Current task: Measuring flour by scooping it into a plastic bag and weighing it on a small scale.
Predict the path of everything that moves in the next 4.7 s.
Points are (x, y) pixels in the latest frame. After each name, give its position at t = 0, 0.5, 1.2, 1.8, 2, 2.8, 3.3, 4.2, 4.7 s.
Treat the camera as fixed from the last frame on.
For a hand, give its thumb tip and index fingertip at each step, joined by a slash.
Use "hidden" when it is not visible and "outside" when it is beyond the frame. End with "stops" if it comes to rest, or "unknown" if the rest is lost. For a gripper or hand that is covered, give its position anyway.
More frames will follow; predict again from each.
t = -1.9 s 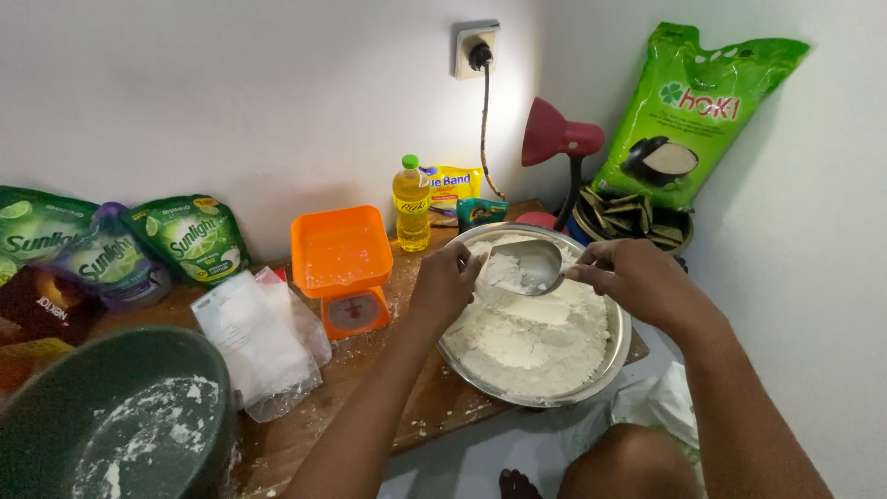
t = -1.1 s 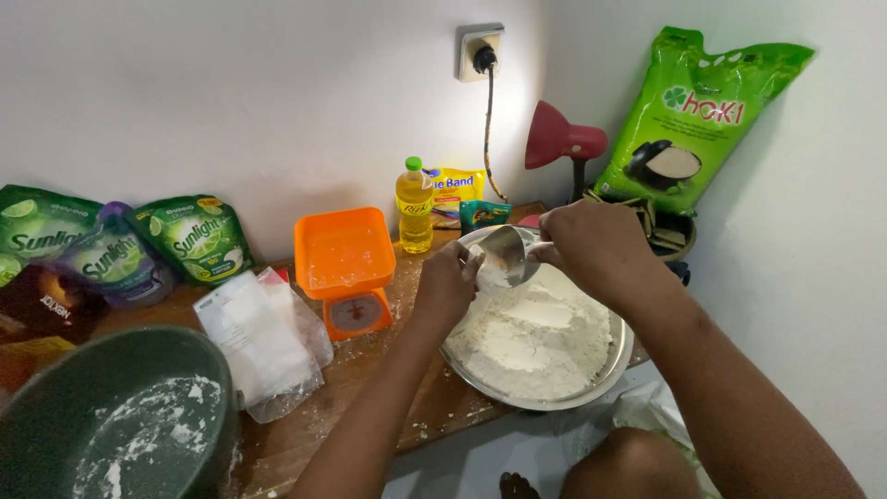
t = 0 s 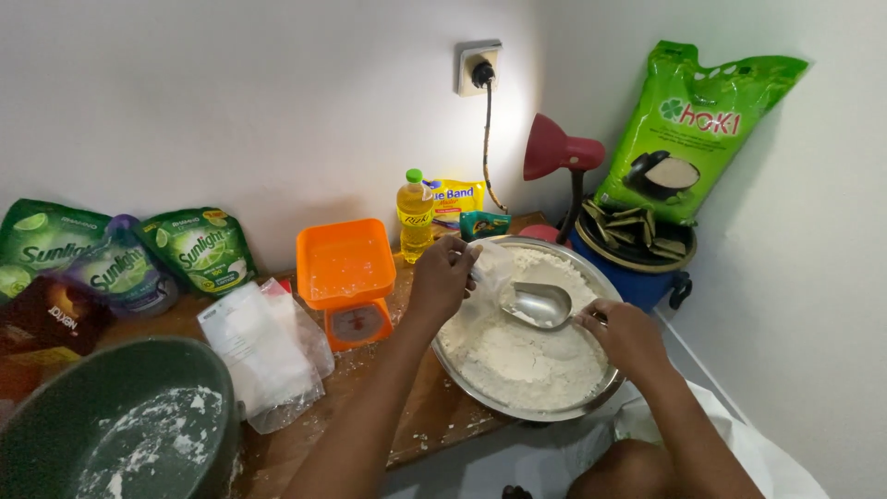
small clear plastic bag of flour: (484, 291) (486, 281) (426, 269) (345, 238) (340, 246) (339, 249) (340, 250) (463, 263) (497, 321)
left hand: (475, 248)/(471, 250) (489, 237)/(481, 242) (421, 203)/(419, 217) (332, 214)/(329, 218) (329, 220)/(331, 223) (333, 244)/(325, 238) (329, 243)/(326, 243) (448, 248)/(449, 249) (482, 312)/(480, 311)
right hand: (577, 316)/(582, 314) (542, 287)/(536, 246) (445, 250)/(451, 244) (357, 207)/(362, 205) (355, 220)/(360, 219) (339, 261)/(358, 242) (343, 261)/(357, 243) (474, 252)/(477, 245) (524, 305)/(528, 294)

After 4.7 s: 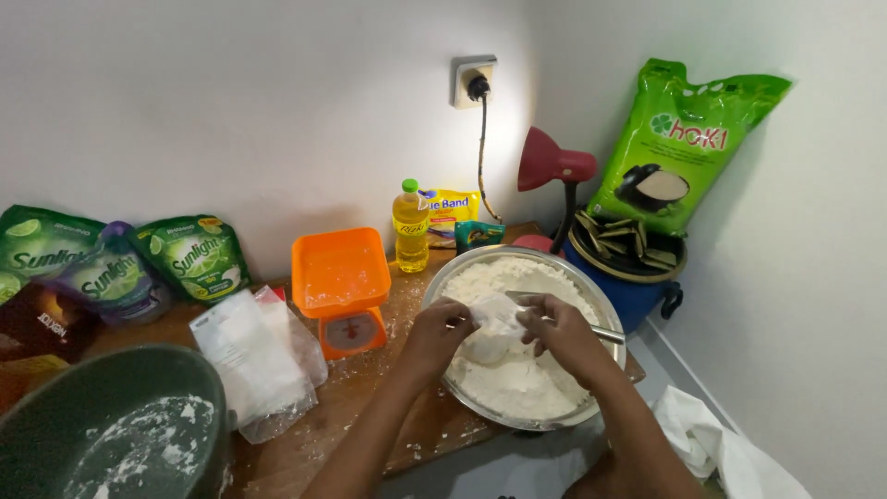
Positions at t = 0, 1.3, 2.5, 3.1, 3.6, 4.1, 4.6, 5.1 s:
metal flour scoop: (527, 301) (527, 301) (558, 305) (578, 288) (539, 291) (521, 286) (563, 270) (541, 307)
small clear plastic bag of flour: (491, 330) (497, 324) (493, 331) (493, 329) (493, 323) (493, 321) (493, 321) (500, 300)
left hand: (475, 321)/(474, 320) (489, 307)/(478, 303) (486, 308)/(473, 306) (484, 301)/(476, 309) (483, 283)/(482, 291) (484, 280)/(484, 287) (481, 279)/(482, 286) (484, 257)/(486, 265)
right hand: (516, 315)/(521, 304) (518, 315)/(506, 324) (577, 311)/(595, 312) (612, 293)/(610, 293) (575, 294)/(582, 291) (553, 287)/(564, 281) (598, 278)/(607, 279) (538, 312)/(544, 283)

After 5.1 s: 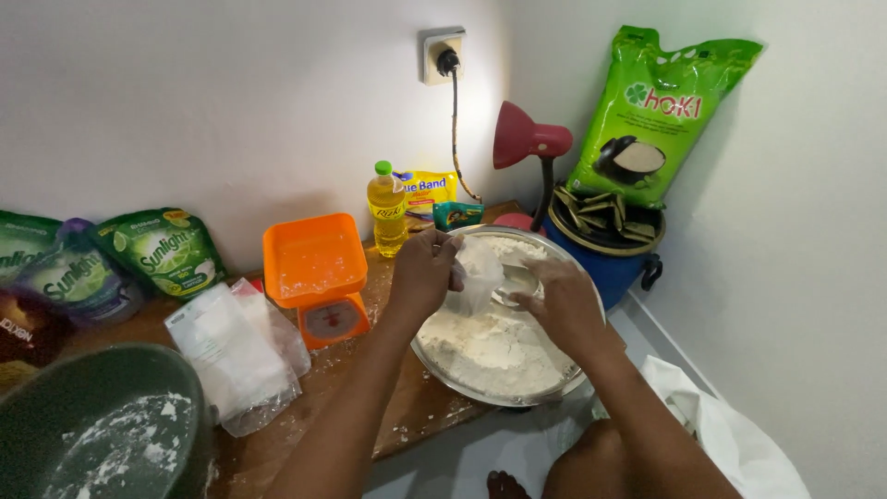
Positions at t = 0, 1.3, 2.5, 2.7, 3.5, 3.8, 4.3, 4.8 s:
small clear plastic bag of flour: (475, 280) (313, 230) (307, 241) (308, 240) (311, 228) (370, 217) (461, 289) (470, 301)
left hand: (457, 237)/(460, 245) (278, 201)/(285, 202) (276, 249)/(275, 235) (282, 253)/(275, 236) (285, 229)/(293, 230) (348, 215)/(350, 214) (444, 284)/(445, 283) (457, 272)/(444, 279)
right hand: (515, 290)/(521, 261) (319, 199)/(315, 188) (316, 242)/(328, 201) (318, 241)/(330, 209) (324, 216)/(326, 219) (389, 205)/(393, 210) (478, 286)/(478, 285) (490, 299)/(494, 287)

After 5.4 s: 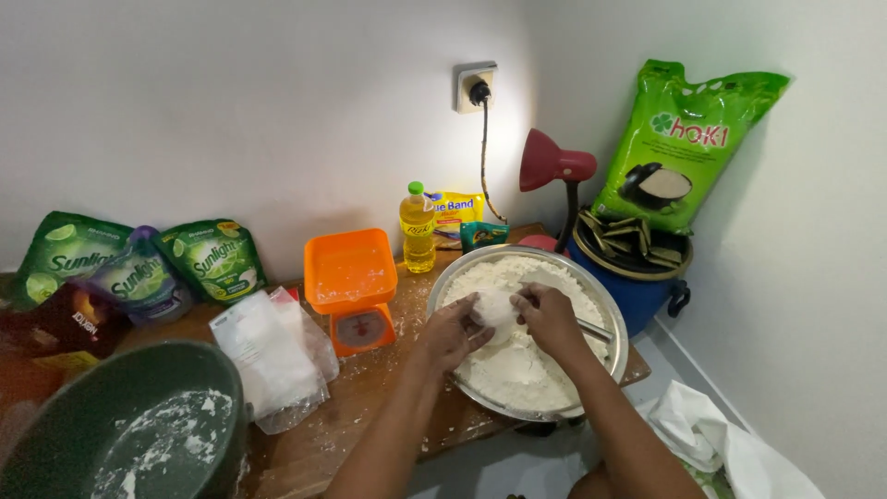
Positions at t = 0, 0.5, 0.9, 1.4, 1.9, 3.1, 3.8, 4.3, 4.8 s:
metal flour scoop: (571, 319) (543, 302) (541, 299) (578, 297) (562, 290) (529, 289) (530, 265) (542, 305) (537, 303)
left hand: (478, 295)/(482, 303) (477, 283)/(472, 295) (479, 284)/(474, 297) (487, 286)/(478, 295) (489, 305)/(472, 278) (480, 287)/(481, 288) (479, 278)/(480, 283) (477, 279)/(477, 284) (477, 290)/(475, 298)
right hand: (514, 296)/(515, 299) (562, 317)/(571, 307) (566, 306)/(565, 298) (596, 296)/(618, 299) (591, 300)/(598, 295) (559, 290)/(567, 291) (553, 249)/(566, 248) (567, 315)/(571, 309) (511, 295)/(507, 301)

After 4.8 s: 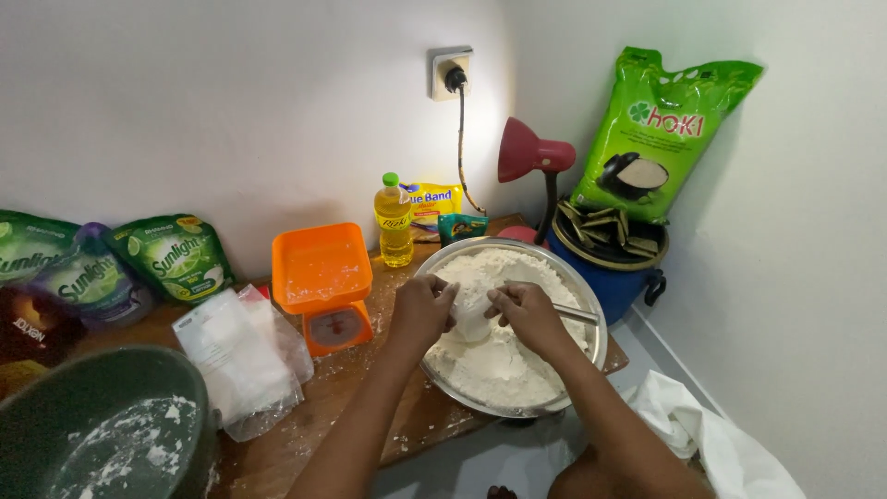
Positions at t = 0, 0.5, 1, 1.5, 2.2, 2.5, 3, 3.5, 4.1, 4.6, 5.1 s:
small clear plastic bag of flour: (471, 312) (474, 294) (469, 288) (365, 231) (313, 246) stops
left hand: (455, 286)/(453, 294) (454, 267)/(456, 275) (451, 256)/(455, 263) (358, 231)/(325, 210) (293, 230)/(293, 236) (297, 234)/(296, 241) (309, 243)/(292, 242) stops
right hand: (491, 291)/(486, 297) (500, 278)/(496, 283) (482, 281)/(484, 273) (376, 211)/(377, 210) (332, 224)/(327, 228) (334, 229)/(333, 232) (315, 245)/(334, 227) (317, 246)/(338, 224) (324, 245)/(350, 226) (324, 246)/(347, 235) (331, 240)/(350, 223)

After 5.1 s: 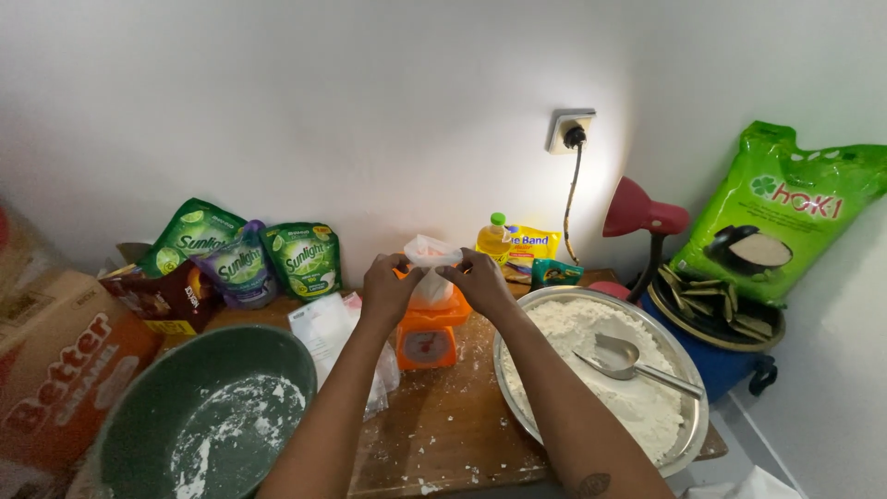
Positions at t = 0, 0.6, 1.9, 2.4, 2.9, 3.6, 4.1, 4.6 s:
metal flour scoop: (613, 356) (613, 356) (613, 356) (611, 359) (650, 336) (618, 327) (619, 327) (638, 339)
small clear plastic bag of flour: (431, 272) (476, 246) (576, 369) (581, 366) (578, 364) stops
left hand: (424, 266)/(411, 265) (461, 222)/(454, 231) (568, 339)/(552, 339) (567, 335)/(554, 342) (567, 328)/(555, 336) (569, 319)/(563, 326) (570, 317)/(565, 323) (566, 327)/(560, 325)
right hand: (443, 267)/(459, 254) (491, 230)/(489, 220) (605, 350)/(597, 363) (637, 372)/(651, 381) (693, 353)/(693, 357) (672, 340)/(674, 330) (675, 344)/(670, 312) (682, 352)/(687, 355)

